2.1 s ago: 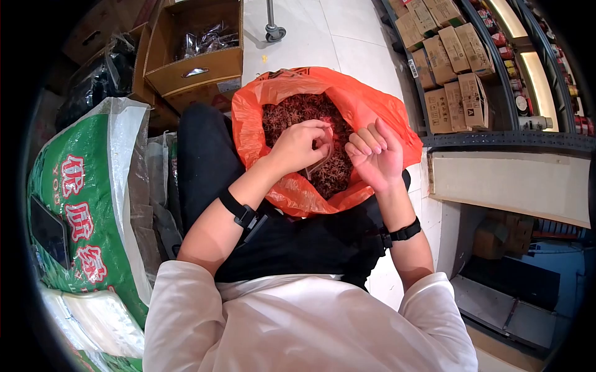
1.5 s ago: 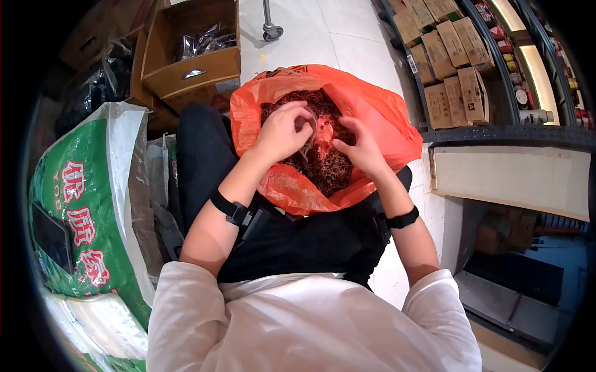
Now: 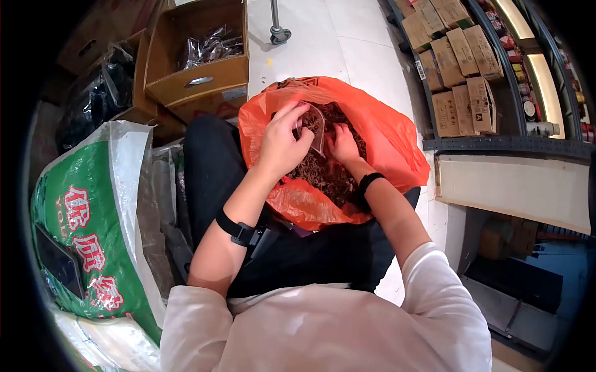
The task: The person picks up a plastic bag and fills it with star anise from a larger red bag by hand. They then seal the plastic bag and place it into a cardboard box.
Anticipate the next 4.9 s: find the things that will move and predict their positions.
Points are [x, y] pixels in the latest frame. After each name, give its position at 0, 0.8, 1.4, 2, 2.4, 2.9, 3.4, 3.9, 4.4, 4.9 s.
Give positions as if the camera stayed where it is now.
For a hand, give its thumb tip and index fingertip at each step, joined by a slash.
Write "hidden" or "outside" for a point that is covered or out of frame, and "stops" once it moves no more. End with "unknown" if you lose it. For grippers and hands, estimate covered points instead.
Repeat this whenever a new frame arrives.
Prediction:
clear zip plastic bag: [312, 131] [313, 128] [313, 128] [313, 129] [313, 130] [319, 129] [318, 129] [320, 128] [323, 123] [326, 128]
left hand: [306, 126]/[306, 103] [306, 123]/[305, 103] [305, 122]/[303, 103] [304, 125]/[305, 105] [305, 124]/[304, 104] [304, 133]/[314, 107] [302, 131]/[308, 105] [313, 128]/[309, 102] [333, 153]/[308, 97] [334, 143]/[321, 113]
right hand: [328, 135]/[335, 121] [327, 146]/[328, 140] [330, 123]/[340, 113] [324, 125]/[335, 108] [323, 133]/[331, 120] [322, 133]/[333, 121] [318, 137]/[328, 127] [313, 143]/[319, 137] [296, 170]/[302, 157] [303, 180]/[305, 173]

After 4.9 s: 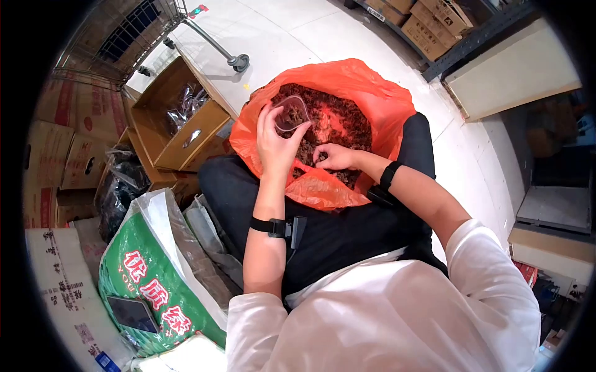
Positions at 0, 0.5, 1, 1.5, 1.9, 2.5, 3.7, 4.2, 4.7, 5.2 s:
clear zip plastic bag: [292, 114] [323, 123] [322, 125] [307, 120] [310, 116] [304, 113] [330, 119] [323, 117] [322, 122] [315, 116]
handful of star anise: [322, 156] [347, 92] hidden hidden hidden hidden hidden hidden hidden hidden
left hand: [306, 121]/[280, 106] [332, 129]/[311, 106] [337, 131]/[312, 109] [317, 124]/[291, 104] [310, 121]/[302, 119] [307, 117]/[297, 116] [332, 132]/[322, 127] [329, 129]/[319, 126] [333, 132]/[309, 103] [314, 124]/[299, 96]
right hand: [313, 166]/[313, 160] [333, 95]/[334, 99] [318, 110]/[318, 101] [329, 132]/[327, 123] [325, 170]/[327, 151] [342, 187]/[327, 168] [348, 120]/[343, 108] [333, 109]/[318, 93] [324, 109]/[324, 94] [327, 112]/[320, 103]

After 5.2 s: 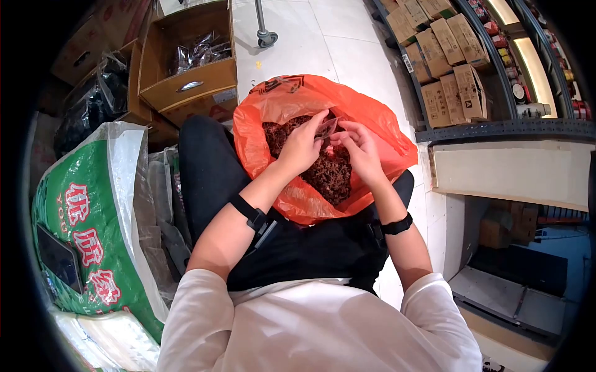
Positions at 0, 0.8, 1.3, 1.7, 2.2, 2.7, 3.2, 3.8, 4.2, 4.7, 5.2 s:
clear zip plastic bag: [327, 130] [341, 135] [342, 136] [338, 126] [334, 129] [328, 136] [335, 154] [334, 155] [335, 157] stops
left hand: [320, 137]/[324, 104] [318, 113]/[310, 108] [313, 118]/[307, 110] [314, 124]/[310, 112] [309, 125]/[305, 107] [326, 132]/[319, 109] [333, 142]/[333, 140] [330, 140]/[326, 137] [331, 144]/[329, 138] [332, 141]/[329, 137] [334, 147]/[334, 144]
right hand: [341, 134]/[338, 121] [362, 134]/[360, 132] [366, 130]/[373, 137] [364, 132]/[367, 135] [356, 138]/[363, 134] [351, 137]/[351, 134] [345, 145]/[345, 142] [343, 144]/[346, 142] [345, 151]/[348, 148] [353, 151]/[357, 147] [351, 154]/[354, 149]

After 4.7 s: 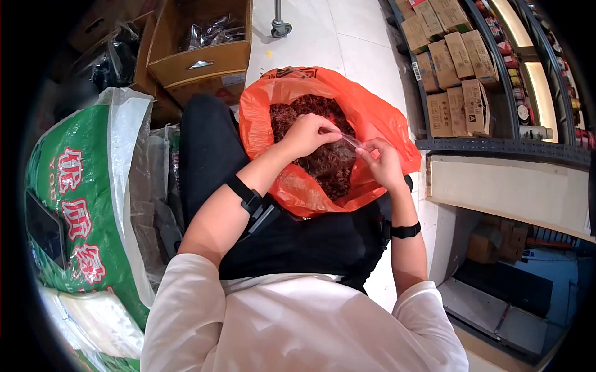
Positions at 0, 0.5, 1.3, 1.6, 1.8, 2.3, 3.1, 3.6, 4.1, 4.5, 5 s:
clear zip plastic bag: [338, 152] [339, 155] [340, 151] [350, 146] [351, 155] [345, 150] hidden hidden hidden hidden hidden
left hand: [340, 136]/[336, 131] [341, 142]/[341, 139] [337, 132]/[329, 130] [347, 156]/[347, 134] [350, 151]/[349, 138] [348, 168]/[346, 142] [213, 62]/[183, 60] [220, 81]/[176, 37] unknown
right hand: [359, 148]/[363, 145] [356, 151]/[360, 147] [368, 150]/[371, 150] [383, 148]/[376, 147] [393, 139]/[385, 136] [373, 145]/[357, 145] [351, 137]/[338, 146] [320, 132]/[323, 114] [319, 126]/[327, 115] [322, 122]/[325, 116] [310, 124]/[313, 113]

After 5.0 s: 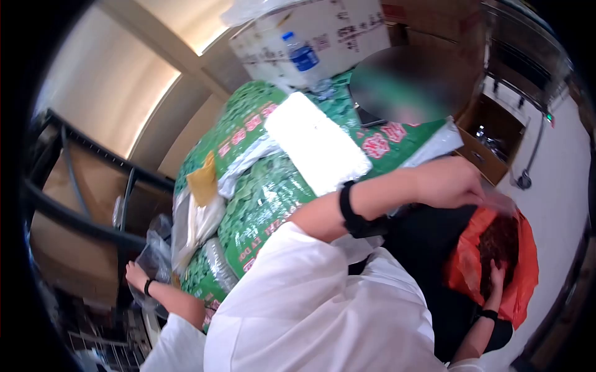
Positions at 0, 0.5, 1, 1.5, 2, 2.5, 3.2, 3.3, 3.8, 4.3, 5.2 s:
clear zip plastic bag: [496, 201] [465, 210] [518, 274] [494, 262] [489, 264] [488, 270] [479, 273] [479, 274] [474, 272] [487, 275] [507, 249]
left hand: [474, 199]/[479, 196] [459, 199]/[458, 191] [511, 278]/[513, 265] [488, 247]/[483, 243] [485, 251]/[483, 249] [494, 263]/[489, 250] [484, 259]/[486, 255] [483, 259]/[486, 257] [481, 251]/[485, 249] [490, 261]/[495, 257] [497, 233]/[494, 237]
right hand: [493, 257]/[500, 254] [489, 257]/[491, 258] [499, 257]/[500, 254] [511, 274]/[517, 269] [493, 247]/[489, 251] [498, 251]/[493, 250] [489, 255]/[487, 257] [488, 256]/[485, 258] [483, 264]/[482, 267] [496, 258]/[501, 259] [519, 264]/[524, 258]

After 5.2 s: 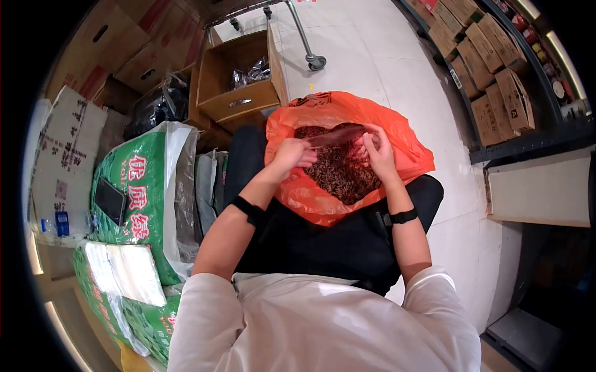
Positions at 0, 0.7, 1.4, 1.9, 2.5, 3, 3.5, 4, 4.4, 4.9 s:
clear zip plastic bag: [335, 139] [339, 164] [337, 163] [326, 144] [326, 154] [329, 152] [331, 159] [323, 152] stops
left hand: [309, 141]/[313, 144] [321, 157]/[311, 147] [318, 161]/[317, 156] [310, 152]/[304, 136] [310, 168]/[305, 140] [310, 162]/[304, 142] [304, 159]/[304, 156] [304, 152]/[304, 139] [304, 161]/[303, 137] [301, 163]/[305, 148]
right hand: [361, 135]/[363, 124] [359, 144]/[358, 145] [354, 142]/[352, 141] [363, 139]/[354, 142] [352, 152]/[353, 135] [353, 151]/[353, 150] [352, 154]/[350, 158] [351, 151]/[349, 156] [361, 142]/[356, 153] [354, 154]/[353, 159]

